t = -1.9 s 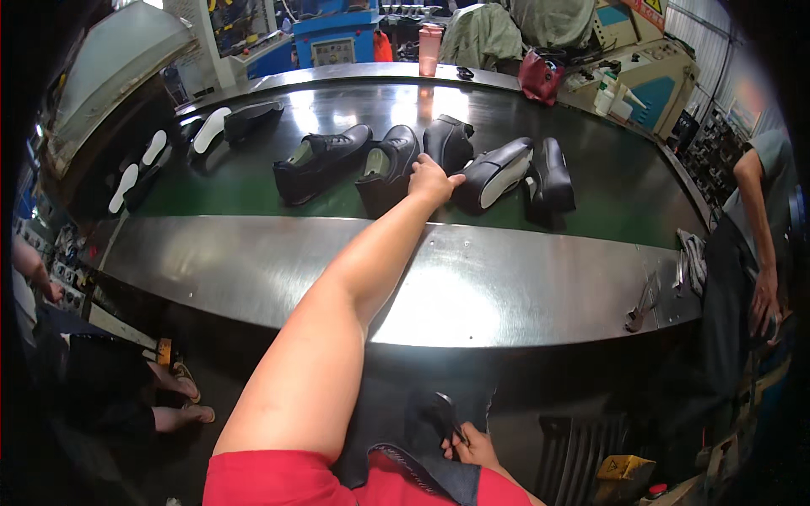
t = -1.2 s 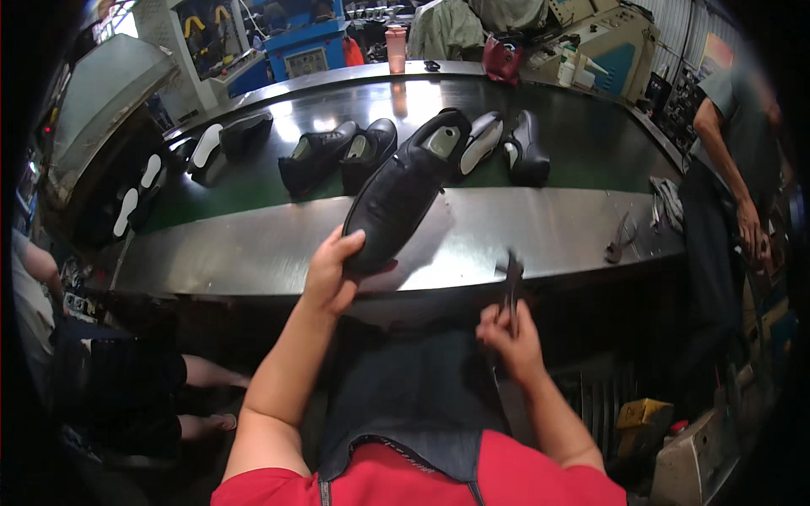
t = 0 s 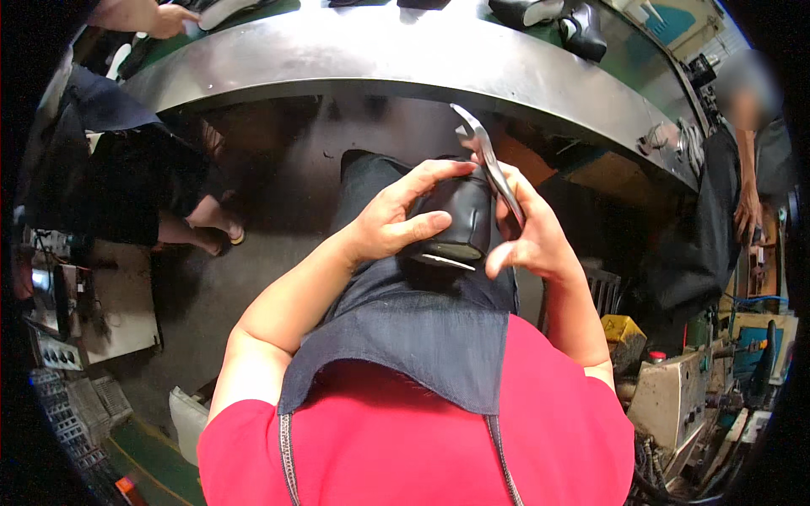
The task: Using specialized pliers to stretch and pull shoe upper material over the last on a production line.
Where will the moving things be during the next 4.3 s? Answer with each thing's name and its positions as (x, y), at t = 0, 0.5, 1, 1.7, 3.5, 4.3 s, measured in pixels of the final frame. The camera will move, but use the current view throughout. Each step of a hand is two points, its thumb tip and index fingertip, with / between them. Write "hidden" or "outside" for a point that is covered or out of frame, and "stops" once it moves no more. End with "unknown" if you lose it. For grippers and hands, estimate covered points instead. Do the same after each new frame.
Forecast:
black leather shoe on last: (456, 221) (453, 197) (445, 187) (448, 187) (462, 196) (464, 194)
metal lasting pliers: (490, 164) (494, 168) (515, 176) (490, 185) (489, 191) (494, 201)
left hand: (451, 231)/(461, 154) (463, 235)/(468, 170) (456, 170)/(453, 129) (463, 157)/(458, 121) (447, 186)/(432, 160) (455, 184)/(434, 158)
right hand: (485, 283)/(480, 167) (463, 241)/(477, 182) (504, 229)/(502, 197) (497, 227)/(489, 219) (519, 227)/(501, 213) (513, 219)/(512, 213)

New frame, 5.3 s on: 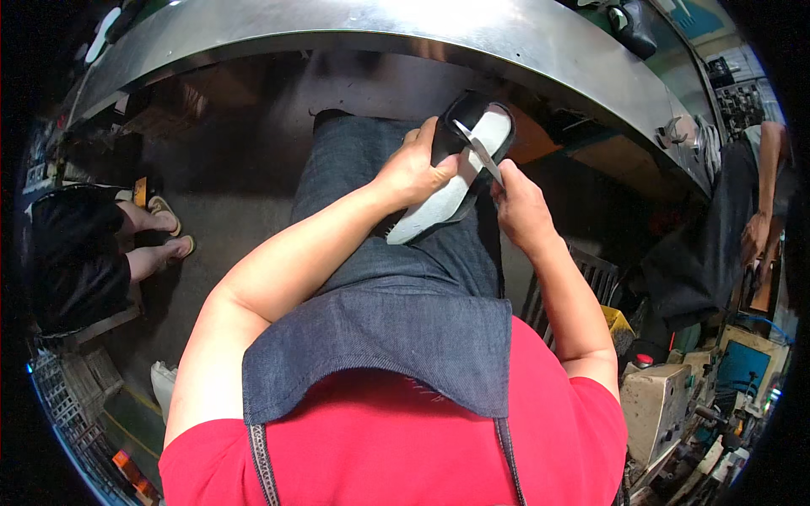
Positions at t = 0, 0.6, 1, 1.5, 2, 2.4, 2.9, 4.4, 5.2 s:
metal lasting pliers: (485, 158) (477, 212) (461, 219) (471, 215) (472, 220) (486, 226) (472, 191) (464, 228) (465, 226)
left hand: (459, 162)/(443, 122) (425, 220)/(409, 142) (430, 220)/(415, 143) (432, 223)/(419, 142) (441, 195)/(420, 138) (445, 194)/(422, 142) (439, 198)/(416, 138) (423, 231)/(424, 148) (431, 226)/(418, 144)
right hand: (502, 188)/(501, 181) (504, 244)/(490, 234) (494, 252)/(473, 232) (491, 233)/(490, 225) (494, 239)/(491, 228) (505, 259)/(498, 245) (486, 218)/(483, 210) (490, 244)/(485, 237) (491, 265)/(479, 243)

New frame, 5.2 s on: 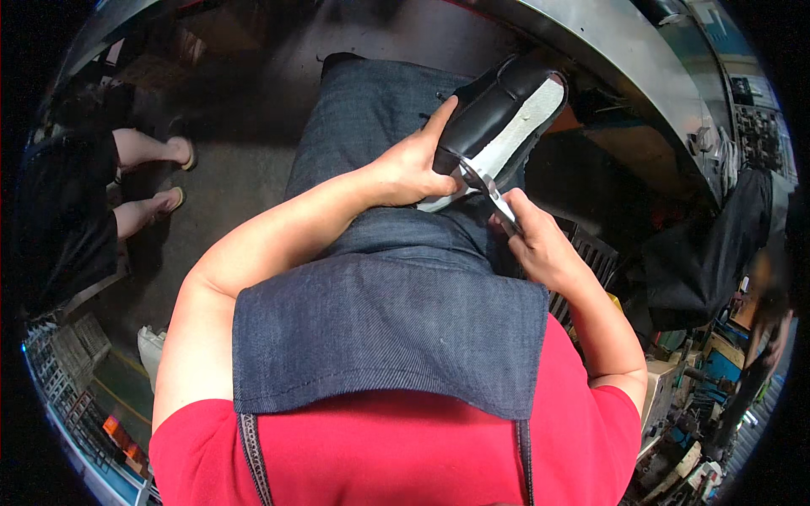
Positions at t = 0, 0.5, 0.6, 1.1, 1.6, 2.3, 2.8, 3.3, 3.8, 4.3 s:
left hand: (456, 189)/(450, 98) (452, 203)/(465, 108) (452, 200)/(466, 107) (457, 195)/(459, 103) (456, 190)/(456, 97) (453, 196)/(461, 103) (482, 169)/(462, 98) (471, 173)/(458, 98) (467, 183)/(454, 98) (446, 195)/(444, 103)
right hand: (514, 238)/(506, 214) (525, 228)/(527, 221) (519, 222)/(520, 214) (521, 252)/(508, 230) (516, 246)/(499, 227) (517, 209)/(519, 202) (516, 208)/(517, 202) (520, 237)/(516, 222) (509, 218)/(509, 209) (523, 247)/(508, 226)

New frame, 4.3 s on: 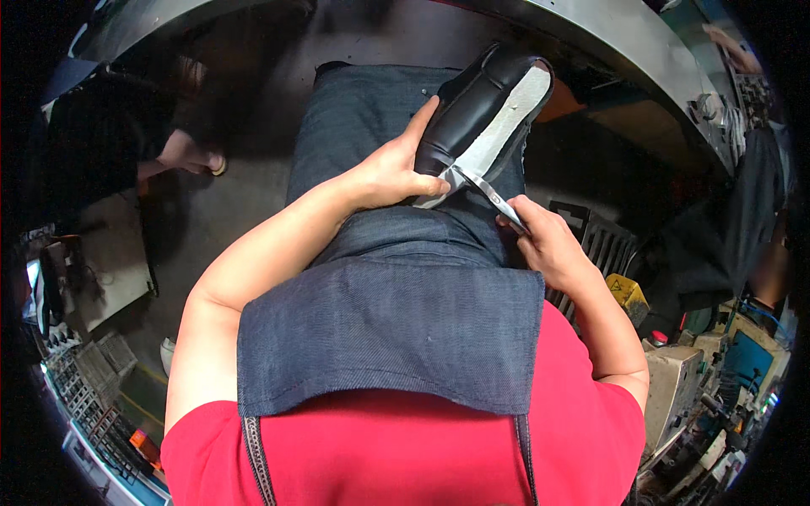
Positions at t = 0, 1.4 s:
right hand: (527, 236)/(509, 216) (515, 220)/(511, 210)

